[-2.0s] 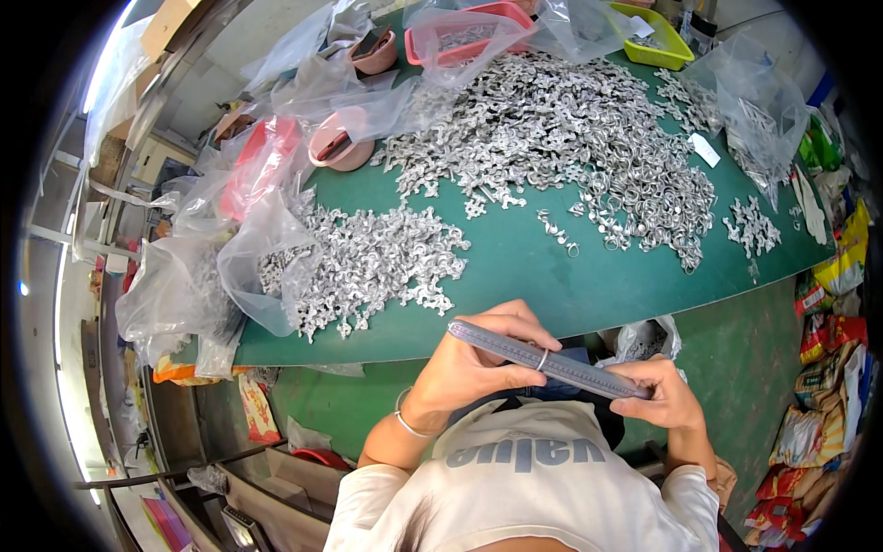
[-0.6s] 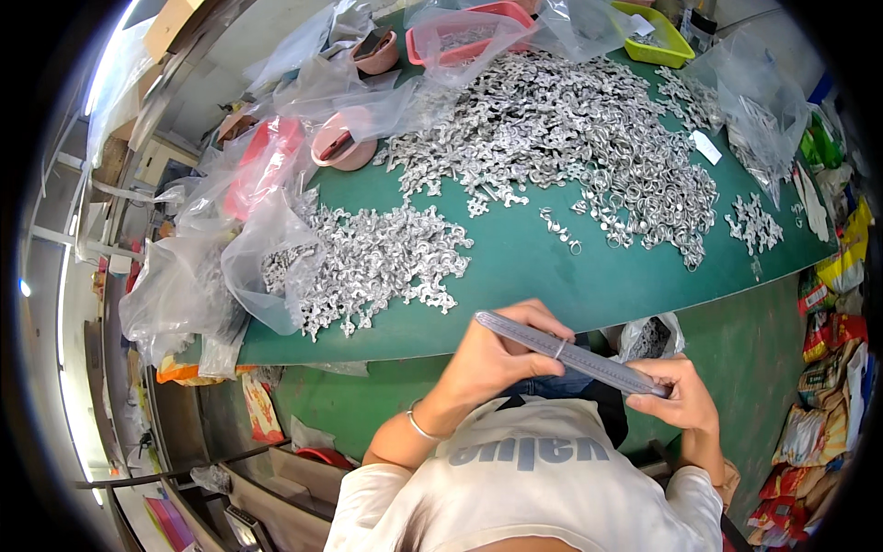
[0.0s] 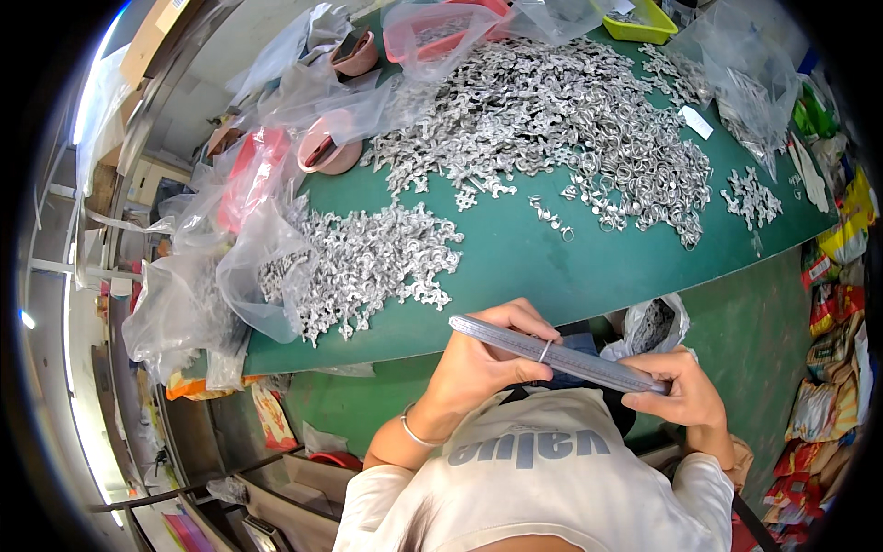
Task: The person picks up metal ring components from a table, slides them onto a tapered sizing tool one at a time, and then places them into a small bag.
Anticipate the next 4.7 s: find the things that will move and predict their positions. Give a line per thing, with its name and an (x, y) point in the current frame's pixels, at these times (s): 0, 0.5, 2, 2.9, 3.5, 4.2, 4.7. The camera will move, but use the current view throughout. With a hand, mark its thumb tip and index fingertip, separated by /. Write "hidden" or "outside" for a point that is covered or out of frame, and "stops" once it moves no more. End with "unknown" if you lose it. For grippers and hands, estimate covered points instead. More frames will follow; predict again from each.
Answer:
tapered metal ring sizing stick: (555, 355) (555, 354) (555, 352) (635, 248) (619, 221) (614, 227) (604, 225)
silver metal ring: (545, 352) (541, 347) (537, 345) (536, 245) stops
left hand: (555, 380)/(548, 339) (549, 375)/(546, 335) (535, 364)/(535, 327) (483, 201)/(468, 171) (405, 92)/(402, 92) (401, 83)/(396, 75) (398, 79)/(396, 79)
right hand: (626, 404)/(619, 372) (622, 403)/(613, 372) (621, 396)/(612, 363) (652, 315)/(644, 305) (621, 283)/(627, 282) (619, 308)/(623, 293) (617, 305)/(620, 290)

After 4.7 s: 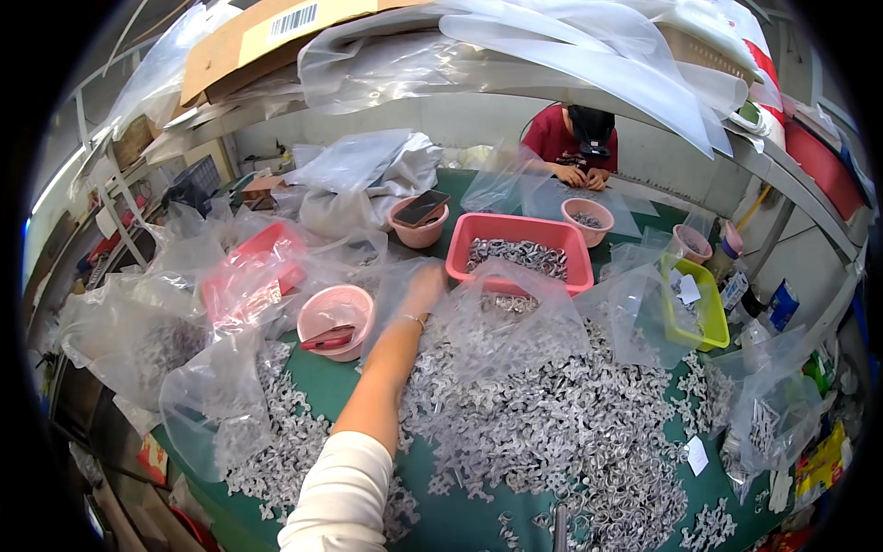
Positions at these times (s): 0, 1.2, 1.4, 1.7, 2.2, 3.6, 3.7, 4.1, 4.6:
tapered metal ring sizing stick: (560, 531) outside outside outside outside outside outside outside outside
silver metal ring: hidden (484, 542) outside outside outside outside outside outside outside
small clear plastic bag: (403, 297) (414, 331) stops
left hand: (450, 280)/(449, 278) (479, 544)/(482, 536) outside outside outside outside outside outside outside

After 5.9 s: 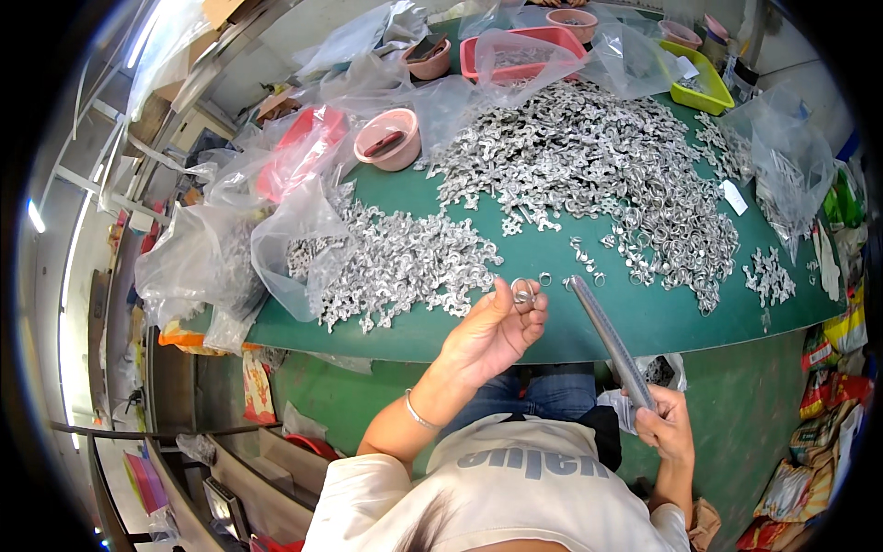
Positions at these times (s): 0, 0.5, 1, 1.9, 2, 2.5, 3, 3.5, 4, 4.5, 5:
tapered metal ring sizing stick: (611, 344) (611, 344) (632, 328) (639, 288) (648, 272) (645, 260) (668, 266) (668, 272) (671, 277) (635, 267) (648, 248)
silver metal ring: (520, 290) (532, 293) (547, 272) (583, 356) (589, 363) (589, 358) (598, 354) (589, 368) (585, 375) hidden hidden
silver metal ring: hidden hidden hidden (561, 343) (568, 350) (570, 346) (580, 351) (582, 376) (577, 382) hidden hidden
left hand: (489, 278)/(533, 287) (502, 273)/(533, 296) (544, 277)/(547, 264) (574, 347)/(575, 319) (580, 354)/(582, 325) (586, 356)/(590, 321) (566, 357)/(577, 309) (569, 372)/(505, 392) (575, 378)/(501, 399) (562, 321)/(588, 300) (597, 283)/(599, 254)
right hand: (637, 412)/(627, 394) (637, 412)/(623, 394) (643, 393)/(633, 377) (612, 388)/(614, 372) (608, 378)/(609, 367) (600, 365)/(601, 362) (609, 362)/(608, 358) (596, 378)/(599, 375) (592, 387)/(594, 377) (596, 337)/(593, 336) (620, 303)/(622, 297)

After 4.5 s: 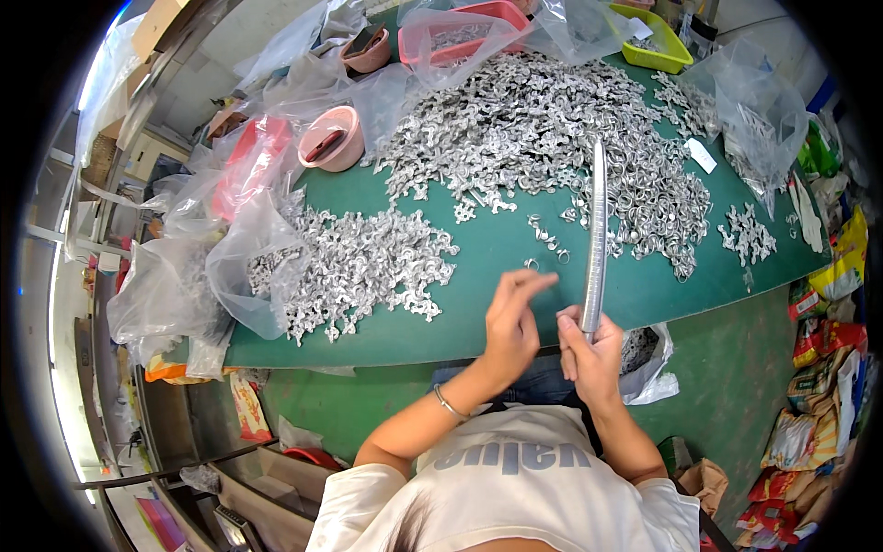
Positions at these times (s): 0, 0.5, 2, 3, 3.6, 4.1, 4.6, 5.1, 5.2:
tapered metal ring sizing stick: (597, 241) (611, 217) (611, 244) (725, 317) (747, 393) (797, 320) (734, 266) (661, 345) (651, 351)
silver metal ring: hidden hidden hidden hidden (788, 218) (762, 344) (680, 351) (624, 274) (619, 278)
small bunch of silver rings: (546, 237) (547, 236) (513, 254) (495, 259) stops
left hand: (524, 308)/(549, 284) (560, 261)/(558, 230) (524, 257)/(519, 244) (668, 252)/(681, 233) (787, 239)/(784, 230) (749, 345)/(763, 339) (675, 365)/(697, 336) (622, 302)/(621, 254) (617, 301)/(621, 256)
right hand: (563, 321)/(560, 319) (587, 279)/(588, 272) (595, 308)/(597, 298) (692, 365)/(696, 356) (713, 412)/(715, 410) (758, 354)/(759, 351) (689, 353)/(684, 343) (652, 427)/(664, 403) (650, 433)/(664, 408)

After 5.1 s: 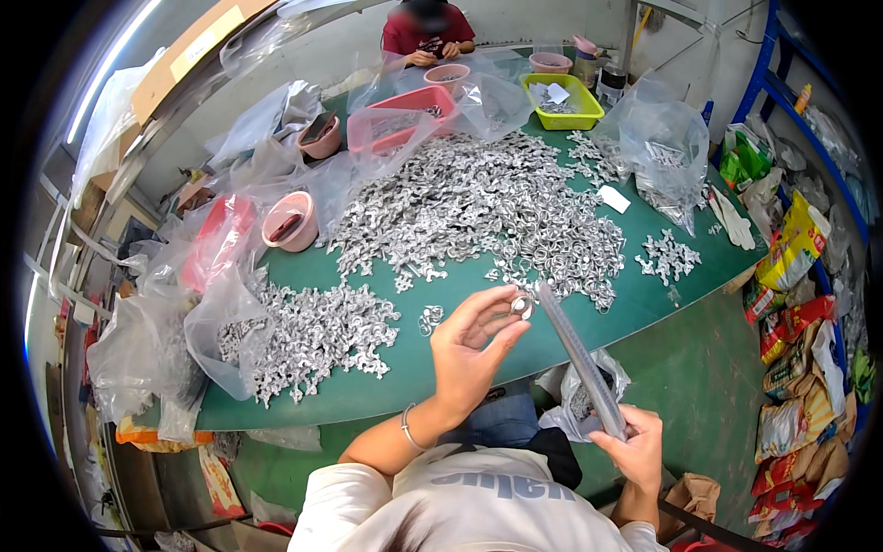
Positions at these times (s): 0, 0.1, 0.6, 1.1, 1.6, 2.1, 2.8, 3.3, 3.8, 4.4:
tapered metal ring sizing stick: (582, 364) (575, 372) (562, 381) (551, 391) (545, 404) (548, 408) (538, 406) (531, 405) (527, 405) (555, 385)
silver metal ring: (521, 305) (518, 309) (542, 357) (545, 382) (540, 396) (545, 403) (536, 401) (529, 401) (523, 400) (441, 328)
left hand: (524, 327)/(516, 290) (520, 327)/(515, 291) (534, 355)/(545, 325) (539, 389)/(546, 358) (537, 413)/(538, 379) (543, 417)/(553, 394) (532, 418)/(546, 391) (531, 422)/(538, 389) (522, 416)/(530, 390) (442, 336)/(449, 316)
right hand: (591, 436)/(598, 414) (591, 441)/(599, 419) (590, 445)/(603, 422) (585, 456)/(595, 431) (583, 462)/(594, 432) (581, 464)/(592, 435) (575, 464)/(586, 436) (570, 462)/(581, 434) (567, 458)/(578, 434) (585, 444)/(595, 421)

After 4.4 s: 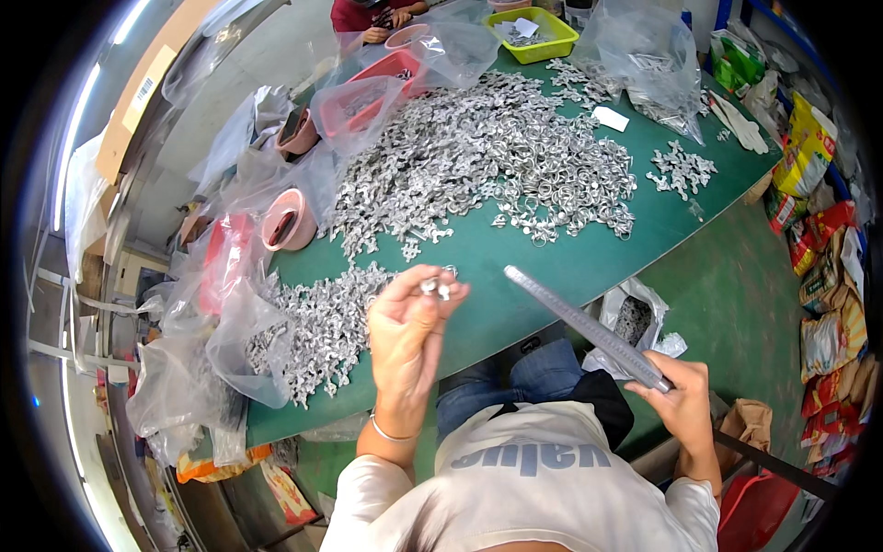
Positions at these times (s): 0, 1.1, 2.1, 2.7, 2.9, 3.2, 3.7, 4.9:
tapered metal ring sizing stick: (588, 328) (595, 302) (740, 280) (744, 324) (739, 318) (731, 288) (607, 266) (541, 246)
silver metal ring: (441, 290) (520, 317) hidden hidden hidden hidden hidden hidden
silver metal ring: hidden hidden hidden hidden (715, 128) (650, 185) hidden (497, 289)
left hand: (444, 298)/(448, 274) (493, 289)/(532, 307) (604, 234)/(606, 210) (722, 152)/(729, 138) (719, 137)/(722, 128) (652, 197)/(663, 179) (520, 285)/(525, 267) (497, 292)/(495, 280)
right hand: (630, 390)/(637, 362) (613, 391)/(614, 370) (712, 318)/(707, 323) (715, 349)/(710, 354) (712, 344)/(708, 350) (699, 330)/(699, 329) (603, 332)/(605, 322) (554, 302)/(561, 290)

